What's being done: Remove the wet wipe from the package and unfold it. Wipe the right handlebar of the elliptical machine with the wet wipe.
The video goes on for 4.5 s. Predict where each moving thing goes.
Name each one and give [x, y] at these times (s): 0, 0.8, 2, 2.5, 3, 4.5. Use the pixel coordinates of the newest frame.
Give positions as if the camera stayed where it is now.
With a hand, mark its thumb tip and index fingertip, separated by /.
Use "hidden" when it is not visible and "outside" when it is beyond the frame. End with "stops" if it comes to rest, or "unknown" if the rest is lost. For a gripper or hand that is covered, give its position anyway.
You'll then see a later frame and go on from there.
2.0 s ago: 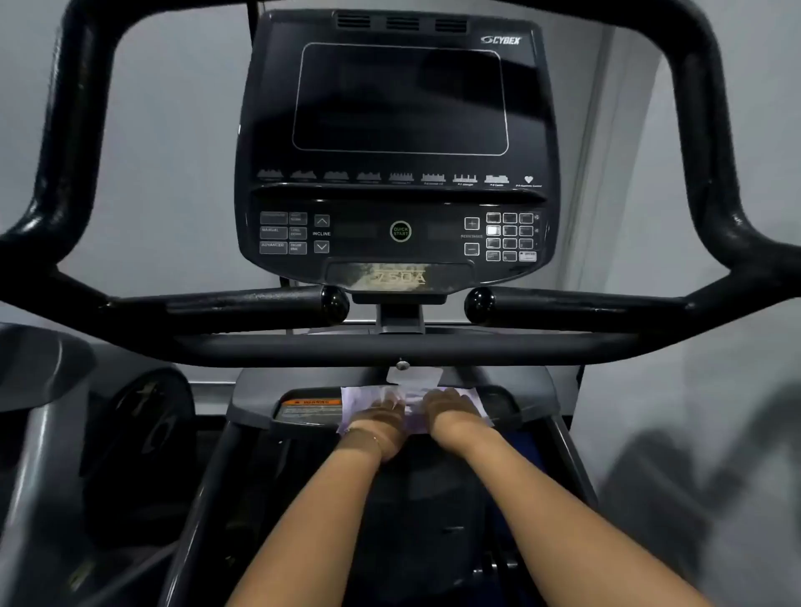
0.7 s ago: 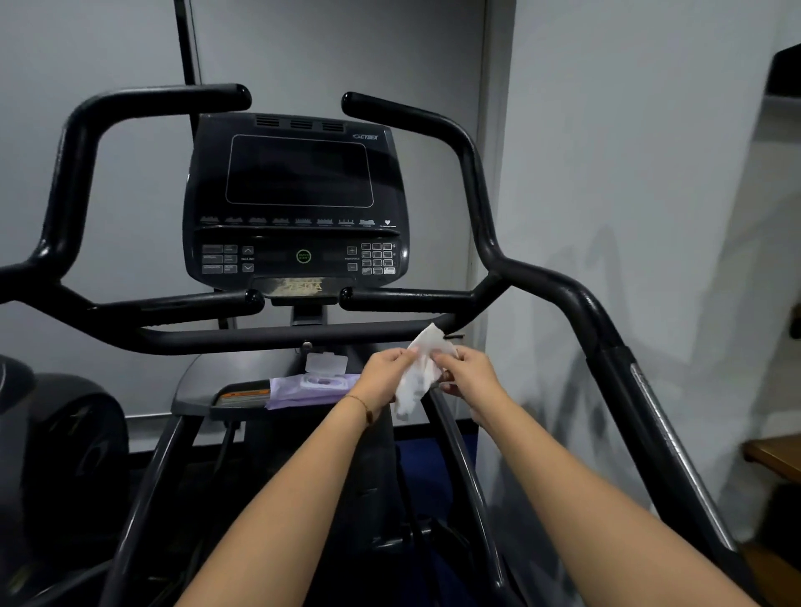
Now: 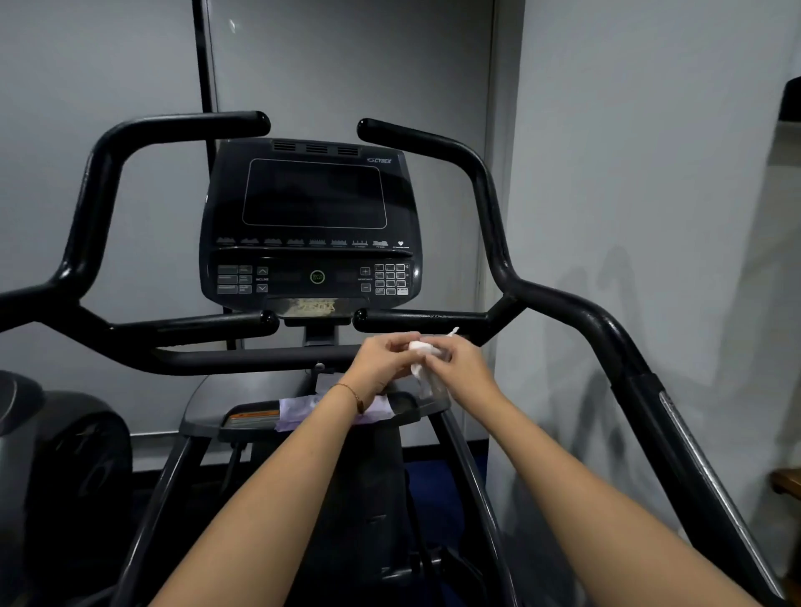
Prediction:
white wet wipe: [427, 362] [430, 299] [395, 313] [385, 314] [375, 309] [432, 313]
left hand: [424, 351]/[424, 335] [369, 314]/[367, 296] [362, 321]/[362, 300] [363, 320]/[364, 300] [362, 321]/[366, 305] [371, 320]/[368, 307]
right hand: [422, 351]/[416, 336] [445, 286]/[434, 280] [391, 305]/[391, 301] [384, 310]/[385, 307] [375, 307]/[372, 304] [435, 309]/[431, 305]

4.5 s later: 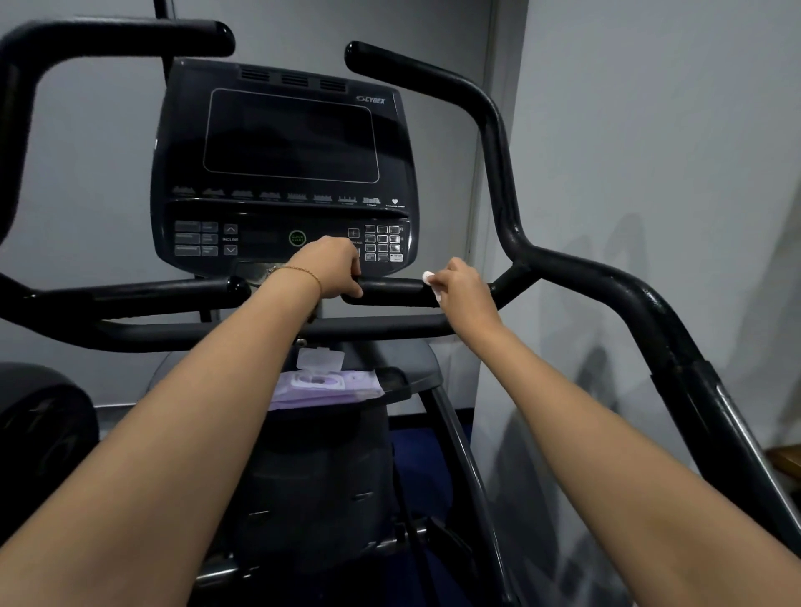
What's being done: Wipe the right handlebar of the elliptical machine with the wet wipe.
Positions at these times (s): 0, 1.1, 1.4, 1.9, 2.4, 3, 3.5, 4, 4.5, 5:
white wet wipe: [432, 283] hidden hidden [392, 279] [380, 277] [380, 280] [469, 331] [459, 314] [443, 311] [414, 312]
right hand: [435, 278]/[431, 274] [493, 279]/[484, 280] [491, 280]/[482, 285] [391, 274]/[388, 271] [385, 275]/[377, 267] [386, 272]/[375, 264] [473, 339]/[475, 331] [461, 315]/[463, 312] [437, 315]/[442, 308] [413, 319]/[416, 309]

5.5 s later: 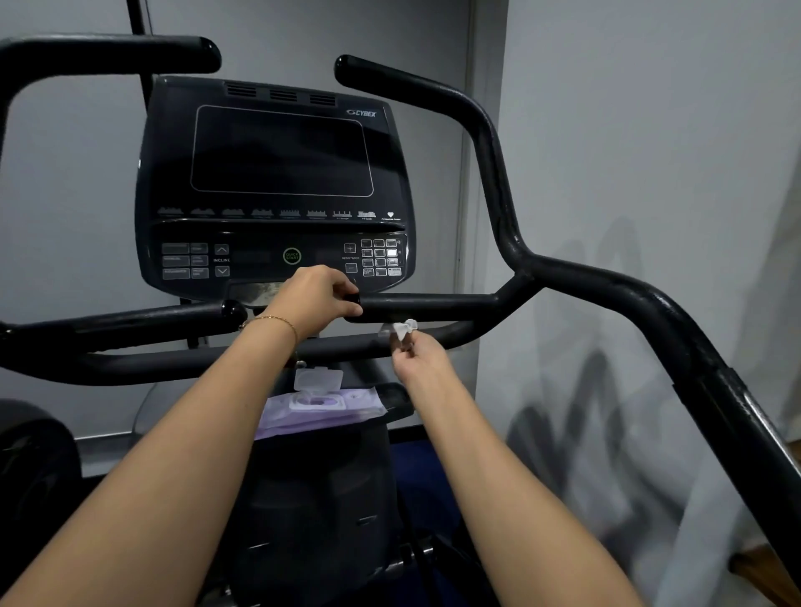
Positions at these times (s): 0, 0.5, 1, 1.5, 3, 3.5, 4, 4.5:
white wet wipe: [403, 330] [370, 330] [464, 306] [431, 301] [454, 296] [468, 305] [401, 297] [524, 303]
left hand: [361, 307]/[357, 289] [361, 308]/[356, 290] [363, 308]/[357, 288] [361, 307]/[355, 288] [364, 308]/[357, 290] [363, 306]/[355, 287] [360, 304]/[355, 286] [475, 263]/[466, 273]
right hand: [397, 330]/[403, 322] [368, 335]/[372, 325] [466, 297]/[463, 311] [436, 299]/[427, 293] [458, 297]/[445, 301] [472, 296]/[472, 316] [407, 302]/[398, 290] [532, 286]/[532, 273]

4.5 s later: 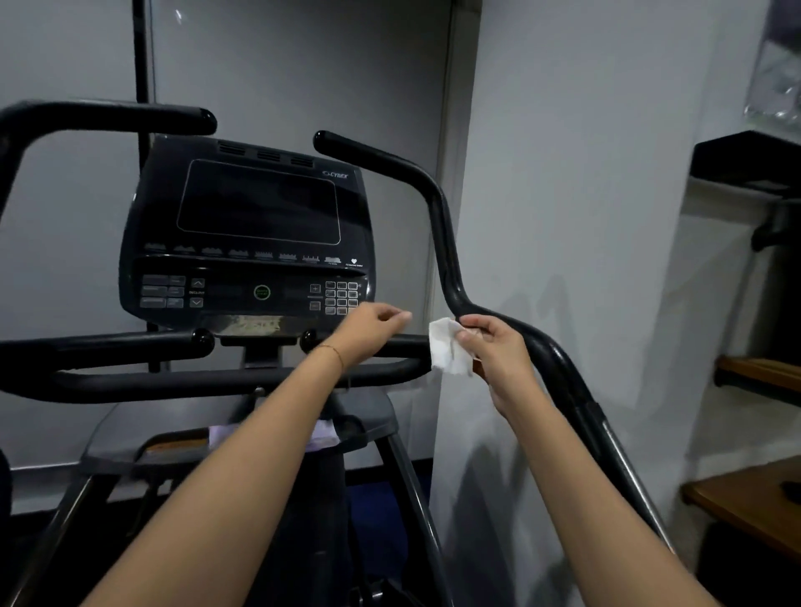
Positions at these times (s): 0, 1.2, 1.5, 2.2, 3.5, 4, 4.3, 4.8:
white wet wipe: [449, 347] [413, 179] [441, 205] [429, 187] [392, 160] [379, 159] [371, 157] [369, 152]
left hand: [411, 312]/[406, 319] [412, 177]/[414, 176] [343, 164]/[350, 151] [321, 165]/[334, 132] [319, 170]/[335, 131] [316, 168]/[335, 131] [316, 167]/[333, 130] [301, 167]/[324, 131]
right hand: [456, 333]/[455, 322] [410, 173]/[397, 185] [448, 206]/[435, 208] [437, 185]/[433, 192] [402, 163]/[393, 168] [386, 161]/[383, 162] [376, 159]/[372, 166] [375, 148]/[370, 152]

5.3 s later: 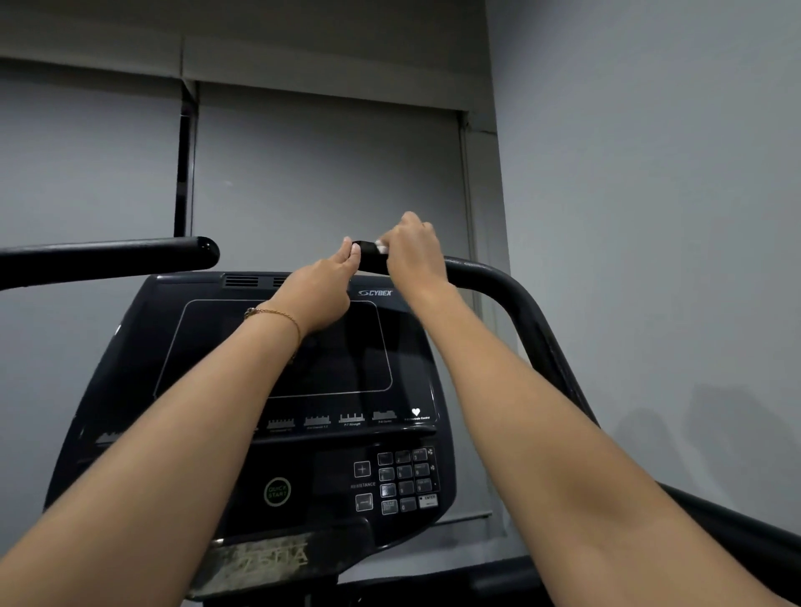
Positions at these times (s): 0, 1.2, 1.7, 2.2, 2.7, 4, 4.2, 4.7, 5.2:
white wet wipe: [380, 247] [469, 311] [434, 295] [379, 287] [371, 249] [546, 355] [535, 347] [545, 344] [582, 373]
left hand: [327, 282]/[357, 235] [337, 272]/[355, 234] [346, 276]/[356, 234] [340, 275]/[357, 233] [341, 282]/[353, 238] [524, 333]/[533, 333] [527, 326]/[522, 335] [542, 322]/[544, 325] [574, 364]/[584, 364]
right hand: [390, 232]/[388, 242] [462, 319]/[443, 316] [426, 315]/[420, 313] [377, 284]/[368, 280] [380, 239]/[375, 246] [543, 343]/[533, 344] [550, 346]/[550, 329] [657, 491]/[654, 482] [644, 486]/[623, 472]

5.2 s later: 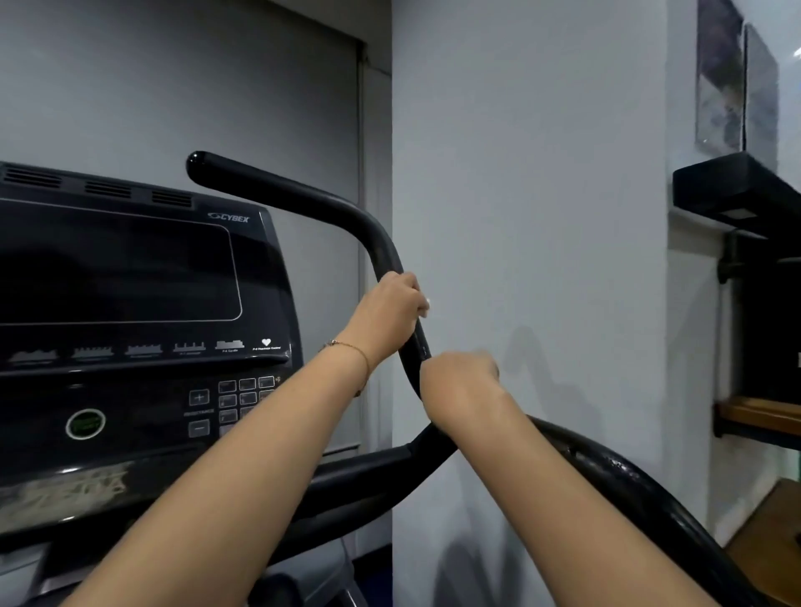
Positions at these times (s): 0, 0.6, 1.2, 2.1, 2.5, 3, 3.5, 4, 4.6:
white wet wipe: [423, 308] [415, 310] [381, 293] [438, 305] [431, 323] [435, 367] [474, 389] [438, 386] [474, 406]
left hand: [416, 299]/[427, 301] [407, 306]/[410, 304] [370, 285]/[375, 285] [432, 295]/[427, 292] [396, 309]/[388, 301] [406, 324]/[390, 316] [406, 323]/[389, 317] [404, 324]/[389, 322] [408, 400]/[400, 396]
right hand: [448, 393]/[439, 385] [447, 410]/[439, 388] [451, 414]/[441, 396] [432, 315]/[432, 297] [430, 312]/[428, 308] [452, 367]/[444, 374] [473, 384]/[468, 386] [429, 383]/[435, 378] [465, 408]/[465, 403]

